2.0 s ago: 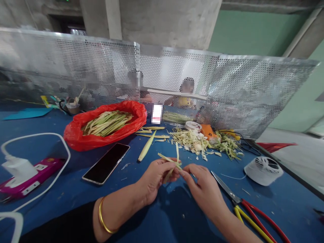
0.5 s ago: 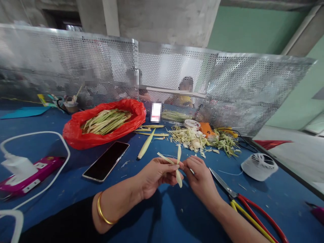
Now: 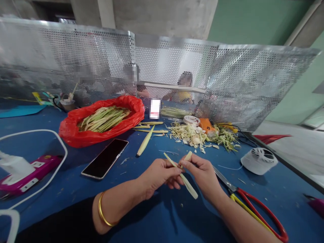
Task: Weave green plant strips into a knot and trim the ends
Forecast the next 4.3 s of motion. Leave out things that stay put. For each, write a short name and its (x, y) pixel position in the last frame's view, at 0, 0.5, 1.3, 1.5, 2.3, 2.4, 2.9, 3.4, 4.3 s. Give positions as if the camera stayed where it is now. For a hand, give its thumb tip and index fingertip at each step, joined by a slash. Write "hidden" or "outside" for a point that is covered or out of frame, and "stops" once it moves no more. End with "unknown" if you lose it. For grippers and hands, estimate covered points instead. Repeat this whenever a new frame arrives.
woven green plant strip knot: (180, 169) (180, 178) (183, 193) (182, 179) (173, 162) (174, 163) (181, 162) (173, 157) (177, 166)
left hand: (187, 169)/(184, 176) (186, 171)/(187, 183) (191, 189)/(190, 201) (188, 167)/(188, 182) (177, 162)/(177, 161) (176, 162)/(177, 161) (173, 147)/(183, 161) (176, 157)/(174, 154) (182, 162)/(179, 167)
right hand: (181, 161)/(182, 168) (182, 160)/(179, 153) (179, 164)/(182, 170) (190, 151)/(187, 149) (177, 168)/(183, 179) (178, 168)/(185, 180) (187, 157)/(186, 164) (178, 164)/(182, 177) (182, 157)/(184, 167)

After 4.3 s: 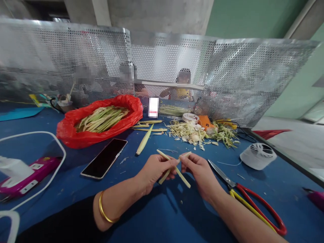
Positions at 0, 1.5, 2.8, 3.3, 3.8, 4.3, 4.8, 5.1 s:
left hand: (181, 160)/(178, 165) (181, 167)/(178, 170) (180, 164)/(179, 161) (179, 161)/(180, 159) (179, 161)/(178, 159) (176, 160)/(174, 157) (178, 166)/(181, 163) (181, 168)/(183, 163)
right hand: (180, 155)/(183, 165) (186, 161)/(184, 165) (177, 168)/(175, 172) (181, 159)/(182, 166) (177, 159)/(178, 165) (181, 163)/(172, 164) (180, 162)/(181, 165) (178, 161)/(183, 170)

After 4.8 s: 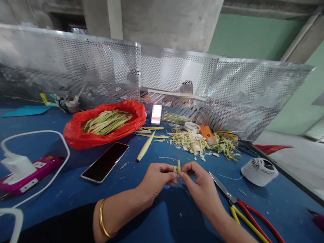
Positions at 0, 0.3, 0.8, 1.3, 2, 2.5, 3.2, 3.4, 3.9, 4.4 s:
left hand: (180, 175)/(183, 172) (183, 178)/(185, 172) (181, 172)/(180, 167) (179, 170)/(177, 166) (180, 171)/(179, 169) (181, 172)/(180, 169) (184, 172)/(183, 172) (184, 172)/(182, 173) stops
right hand: (181, 171)/(182, 174) (179, 169)/(184, 180) (177, 169)/(181, 180) (182, 172)/(178, 172) (183, 167)/(182, 166) (183, 168)/(182, 170) (183, 167)/(177, 163) (186, 165)/(181, 167) (181, 169)/(177, 166) (182, 170)/(174, 168)

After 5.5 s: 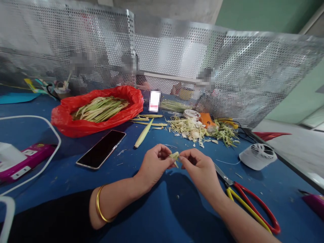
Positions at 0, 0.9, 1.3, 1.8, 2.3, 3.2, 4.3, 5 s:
woven green plant strip knot: (175, 157) (176, 162) (179, 166) (183, 176) (186, 181) (182, 171) (174, 150) (172, 149)
left hand: (178, 157)/(171, 155) (171, 165)/(175, 167) (173, 169)/(181, 169) (186, 181)/(186, 181) (192, 178)/(184, 185) (186, 173)/(185, 176) (177, 157)/(180, 157) (175, 153)/(174, 146)
right hand: (181, 157)/(179, 160) (177, 158)/(177, 161) (180, 158)/(182, 163) (180, 156)/(181, 160) (179, 156)/(179, 160) (180, 153)/(178, 157) (170, 158)/(169, 164) (172, 162)/(173, 171)

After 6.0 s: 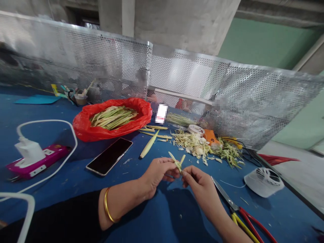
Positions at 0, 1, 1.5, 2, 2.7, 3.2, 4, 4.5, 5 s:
woven green plant strip knot: (179, 165) (181, 174) (182, 185) (185, 192) (181, 163) (178, 164) (179, 151) (178, 167) (181, 173)
left hand: (180, 168)/(180, 167) (186, 168)/(181, 177) (188, 185)/(184, 190) (191, 188)/(188, 197) (186, 166)/(185, 161) (185, 168)/(183, 162) (188, 155)/(183, 151) (186, 166)/(182, 166) (187, 173)/(184, 176)
right hand: (181, 170)/(182, 180) (185, 167)/(185, 174) (183, 170)/(182, 176) (183, 172)/(186, 181) (176, 171)/(175, 185) (174, 177)/(175, 191) (183, 166)/(183, 175) (188, 173)/(183, 171) (188, 179)/(187, 191)

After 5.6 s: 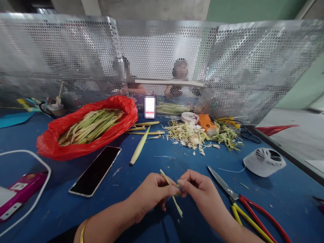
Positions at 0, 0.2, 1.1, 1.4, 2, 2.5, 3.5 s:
woven green plant strip knot: (175, 189) (175, 192) (179, 198) (171, 179) (171, 180) (175, 182) (178, 193)
left hand: (182, 188)/(182, 195) (186, 195)/(182, 201) (186, 198)/(181, 210) (173, 171)/(178, 176) (173, 173)/(174, 178) (176, 175)/(184, 180) (184, 193)/(185, 201)
right hand: (177, 179)/(181, 189) (179, 178)/(181, 189) (181, 181)/(180, 186) (182, 174)/(178, 178) (182, 180)/(184, 191) (179, 181)/(178, 190) (180, 180)/(181, 192)

